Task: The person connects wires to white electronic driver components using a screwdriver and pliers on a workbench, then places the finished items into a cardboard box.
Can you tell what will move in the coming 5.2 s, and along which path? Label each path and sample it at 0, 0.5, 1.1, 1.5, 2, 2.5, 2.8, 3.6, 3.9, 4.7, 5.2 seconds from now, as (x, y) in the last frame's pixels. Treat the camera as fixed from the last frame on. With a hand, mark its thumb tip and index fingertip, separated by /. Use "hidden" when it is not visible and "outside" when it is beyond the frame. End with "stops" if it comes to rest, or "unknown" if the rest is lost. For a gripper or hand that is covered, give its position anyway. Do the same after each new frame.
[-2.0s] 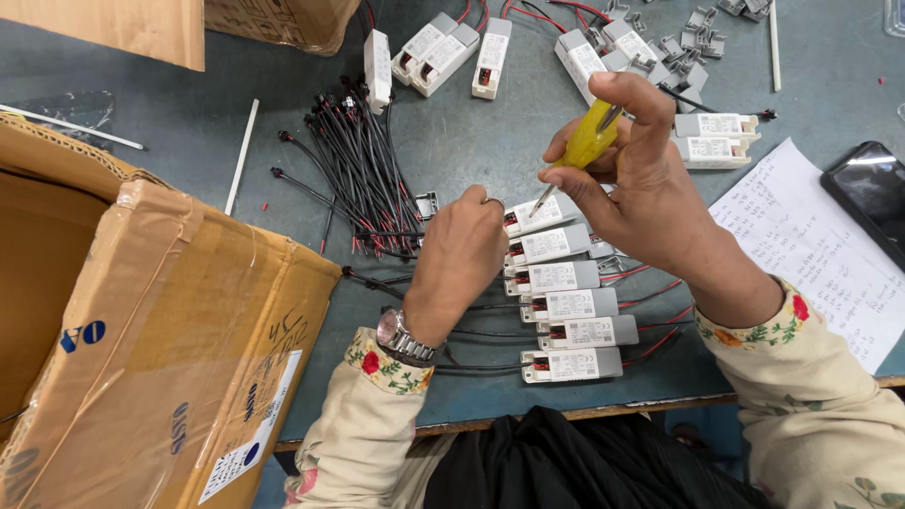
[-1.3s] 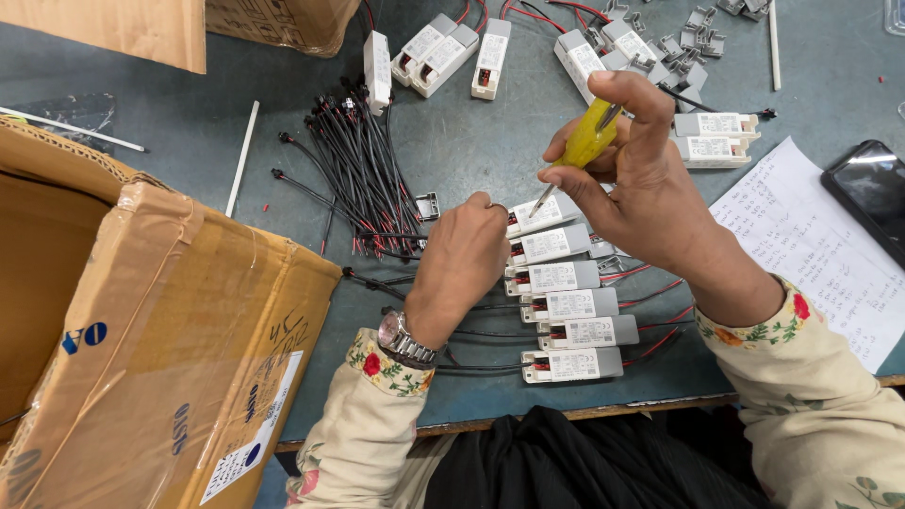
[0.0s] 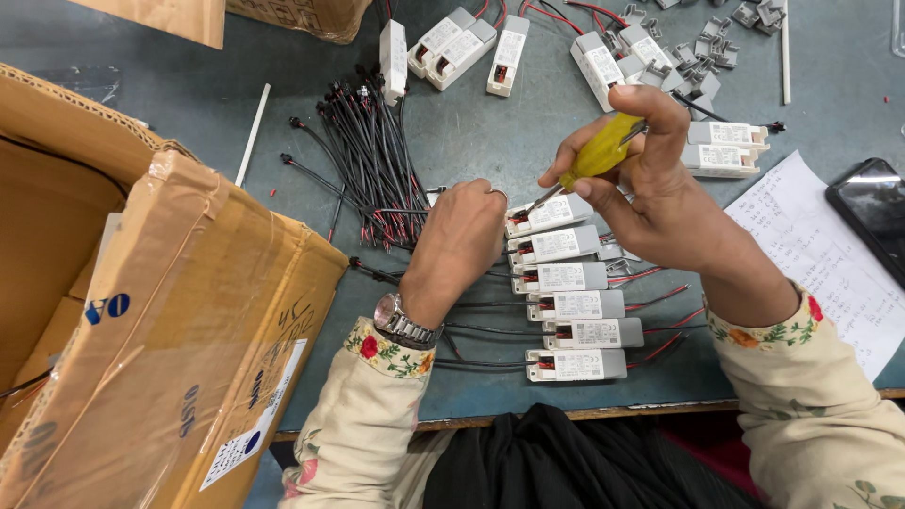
yellow-handled screwdriver: (588, 164) (590, 160) (583, 170) (573, 178) (612, 159) (599, 163) (604, 85) (438, 129) stops
white and grey LED driver: (547, 215) (548, 215) (546, 219) (547, 217) (546, 217) (545, 216) (545, 194) (572, 190) (574, 194) (581, 185) (588, 199)
black cable with connector: (407, 212) (409, 209) (408, 213) (410, 206) (407, 202) (405, 198) (403, 196) (418, 200) (418, 202) (438, 202) (435, 204)
left hand: (491, 215)/(491, 219) (491, 217)/(491, 219) (501, 218)/(497, 220) (505, 215)/(499, 217) (489, 220)/(490, 221) (490, 215)/(488, 215) (536, 216)/(519, 188) (549, 213)/(549, 176) (544, 213)/(543, 184) (559, 210)/(544, 186) (557, 215)/(554, 187)
right hand: (577, 183)/(611, 103) (576, 165)/(629, 100) (561, 184)/(595, 122) (555, 199)/(582, 130) (585, 166)/(641, 102) (576, 183)/(614, 113) (569, 105)/(624, 43) (704, 141)/(697, 132) (668, 171)/(680, 143) (620, 129)/(610, 127) (615, 155)/(616, 132)

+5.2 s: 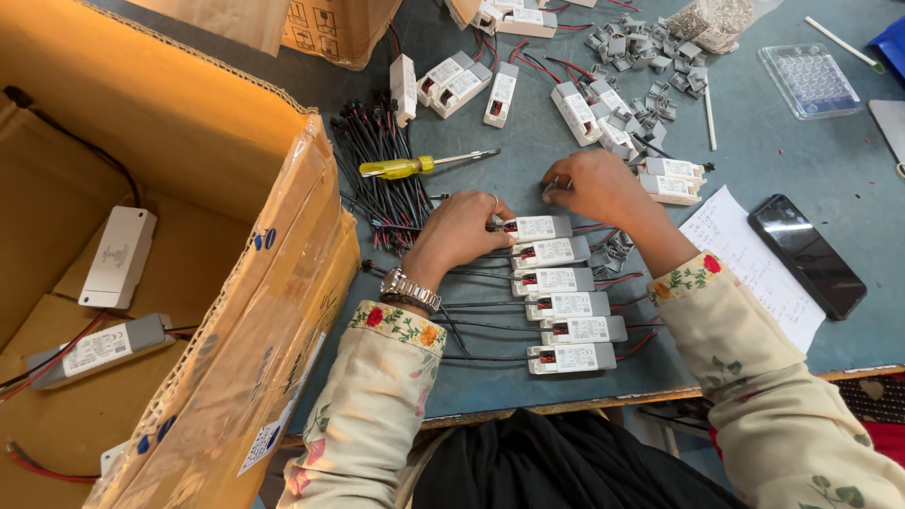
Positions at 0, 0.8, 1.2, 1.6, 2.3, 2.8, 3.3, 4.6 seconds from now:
white and grey LED driver: (533, 228) (528, 227) (532, 223) (526, 222) (530, 219) (531, 219) (508, 227) (530, 229)
grey plastic end cap: (552, 189) (538, 218) (531, 225) (535, 220) (513, 222) (513, 223) (498, 229) (517, 230)
left hand: (509, 240)/(506, 220) (510, 238)/(506, 214) (516, 234)/(511, 210) (490, 225)/(492, 224) (488, 223)/(489, 220) (489, 227)/(490, 225) (483, 238)/(482, 234) (513, 230)/(500, 227)
right hand: (550, 200)/(549, 183) (552, 223)/(526, 212) (536, 239)/(524, 215) (533, 238)/(521, 211) (513, 239)/(503, 214) (519, 234)/(509, 218) (508, 239)/(502, 223) (537, 237)/(529, 214)

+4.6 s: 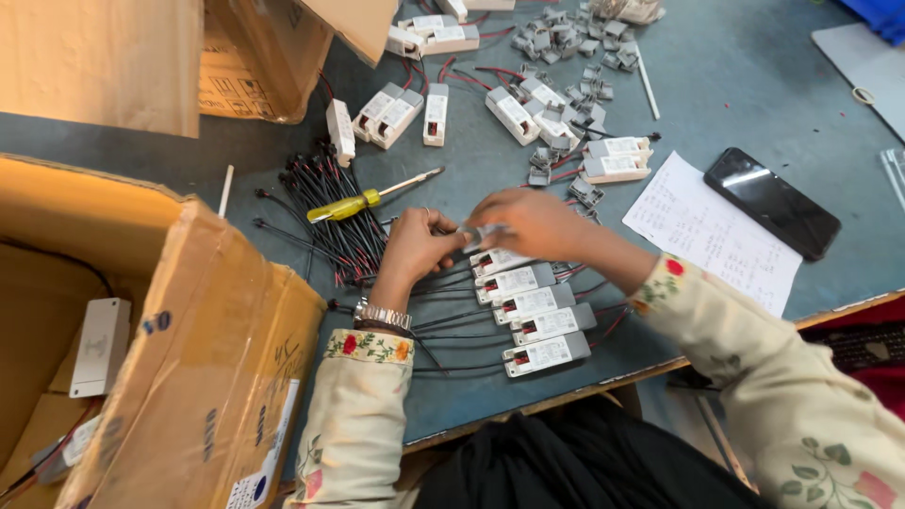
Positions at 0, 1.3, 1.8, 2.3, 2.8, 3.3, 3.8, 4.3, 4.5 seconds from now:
white and grey LED driver: (484, 235) (466, 228) stops
white and grey LED driver: (502, 259) (494, 264) (499, 265) (499, 265) (493, 264) (487, 257) (477, 256) (470, 256) (491, 256)
grey plastic end cap: (472, 238) (447, 236) stops
grey plastic end cap: hidden hidden (496, 260) (484, 247) (474, 267) (467, 263) (462, 260) (456, 261) (467, 262)
left hand: (468, 239)/(458, 238) (469, 279)/(462, 270) (495, 268)/(489, 272) (466, 256)/(469, 258) (457, 280)/(454, 277) (453, 268)/(447, 269) stops
right hand: (488, 241)/(475, 221) (537, 273)/(500, 246) (489, 275)/(475, 221) (497, 264)/(481, 227) (485, 284)/(469, 259) (476, 276)/(460, 251) (473, 268)/(463, 254) (465, 266)/(465, 263) (543, 205)/(537, 187)

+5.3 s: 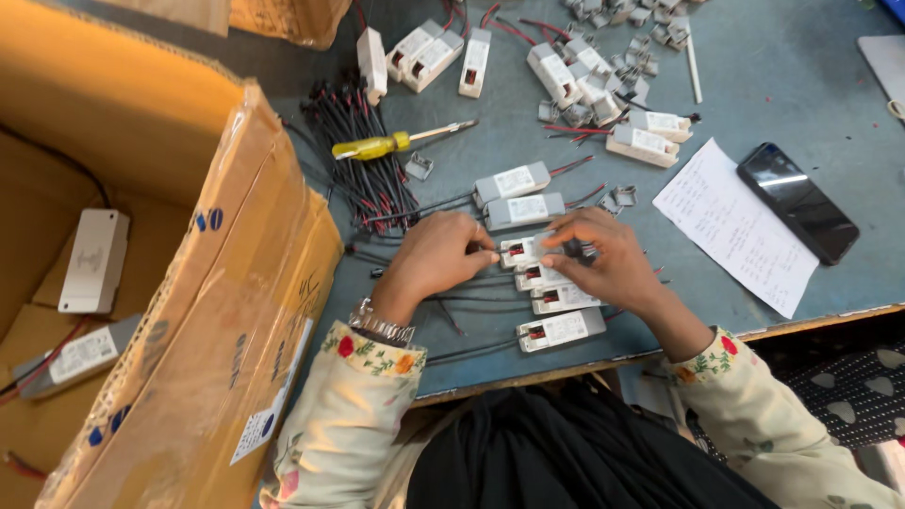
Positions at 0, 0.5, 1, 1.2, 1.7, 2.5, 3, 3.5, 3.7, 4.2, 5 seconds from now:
white and grey LED driver: (532, 249) (530, 250) (531, 249) (532, 251) (524, 246) (532, 250) (528, 247) (531, 226) stops
white and grey LED driver: (544, 274) (544, 274) (544, 274) (544, 274) (544, 274) (544, 274) (544, 274) (544, 274) (545, 268) (540, 262) (543, 256)
grey plastic end cap: (573, 247) (567, 247) (516, 251) (514, 251) (506, 249) (502, 251) (501, 251) (506, 228) stops
grey plastic end cap: hidden hidden hidden hidden hidden hidden hidden (578, 217) (571, 223) (555, 236) (527, 261)
left hand: (492, 259)/(489, 251) (490, 255)/(488, 255) (487, 255)/(486, 251) (487, 254)/(484, 249) (481, 257)/(482, 252) (485, 260)/(482, 255) (486, 262)/(481, 255) (511, 285)/(511, 273) (523, 296)/(516, 282) (520, 275)/(510, 262) (501, 265)/(499, 259)
right hand: (546, 261)/(551, 242) (549, 264)/(554, 247) (512, 270)/(507, 244) (514, 269)/(511, 246) (511, 263)/(512, 246) (518, 272)/(506, 239) (558, 217)/(555, 191) (569, 222)/(571, 206) (565, 264)/(554, 247) (560, 274)/(543, 246) (534, 276)/(519, 243)

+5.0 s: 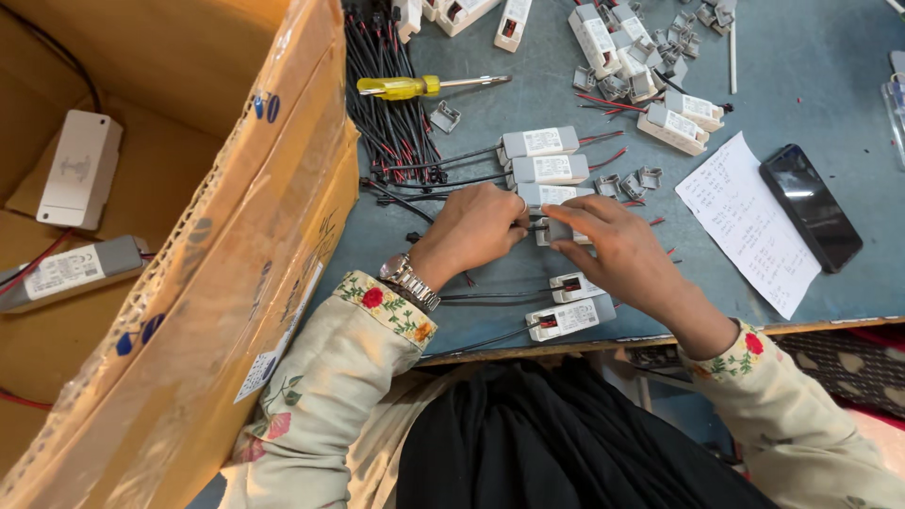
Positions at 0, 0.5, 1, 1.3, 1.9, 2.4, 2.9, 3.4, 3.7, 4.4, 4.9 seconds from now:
white and grey LED driver: (566, 230) (570, 230) (565, 227) (555, 227) (565, 220) (584, 214) stops
white and grey LED driver: (580, 286) (580, 286) (580, 286) (580, 286) (580, 286) (580, 286) (592, 263) (600, 252) (594, 261) (599, 253) (601, 257)
white and grey LED driver: (570, 318) (570, 318) (570, 318) (570, 318) (570, 318) (570, 318) (598, 289) (604, 281) (594, 299) stops
grey plastic end cap: (557, 229) (555, 228) (550, 228) (541, 225) (538, 221) (561, 215) stops
grey plastic end cap: hidden hidden hidden hidden (680, 159) (666, 167) hidden hidden hidden (587, 251) (584, 258)
left hand: (522, 235)/(520, 229) (520, 233)/(517, 230) (518, 232)/(517, 228) (515, 229)/(514, 226) (511, 225)/(507, 219) (552, 284)/(544, 267) (584, 300)/(570, 267) (579, 259)/(567, 247) (568, 263)/(560, 258) (558, 254)/(560, 255) (556, 254)/(559, 258)
right hand: (557, 249)/(547, 211) (551, 248)/(546, 209) (554, 245)/(544, 219) (547, 244)/(542, 219) (666, 160)/(660, 133) (662, 175)/(662, 152) (620, 275)/(612, 243) (624, 282)/(626, 250) (620, 262)/(613, 226) (591, 271)/(582, 238) (594, 275)/(580, 248)

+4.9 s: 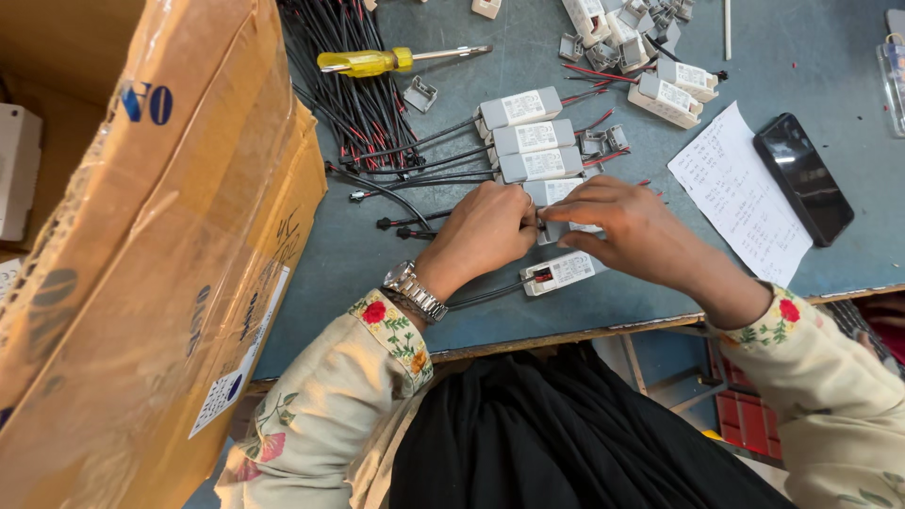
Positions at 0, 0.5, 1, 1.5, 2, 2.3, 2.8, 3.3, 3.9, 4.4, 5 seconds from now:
white and grey LED driver: (573, 226) (560, 237) (552, 230) (582, 212) (564, 193) stops
white and grey LED driver: (564, 270) (564, 270) (564, 270) (564, 270) (564, 249) (563, 254) (554, 249) stops
grey plastic end cap: (554, 229) (550, 237) (544, 226) (556, 216) (540, 195) stops
grey plastic end cap: (615, 139) (615, 139) (615, 139) (628, 129) (599, 170) (579, 197) (543, 248) (535, 251) (566, 242) (539, 254) (536, 259)
left hand: (525, 226)/(529, 230) (528, 233)/(530, 232) (545, 250)/(518, 248) (535, 219)/(528, 214) (537, 276)/(524, 259) (536, 265)/(531, 251) (502, 259)/(504, 254) (502, 264)/(504, 258) (506, 266)/(504, 263) (508, 267)/(503, 265) (496, 276)/(503, 266)
right hand: (565, 247)/(549, 218) (565, 251)/(549, 235) (567, 246)/(549, 233) (631, 137)/(624, 112) (591, 232)/(577, 217) (586, 253)/(560, 217) (545, 272)/(538, 230) (534, 273)/(526, 231) (564, 264)/(558, 219) (539, 276)/(527, 230) (541, 280)/(527, 255)

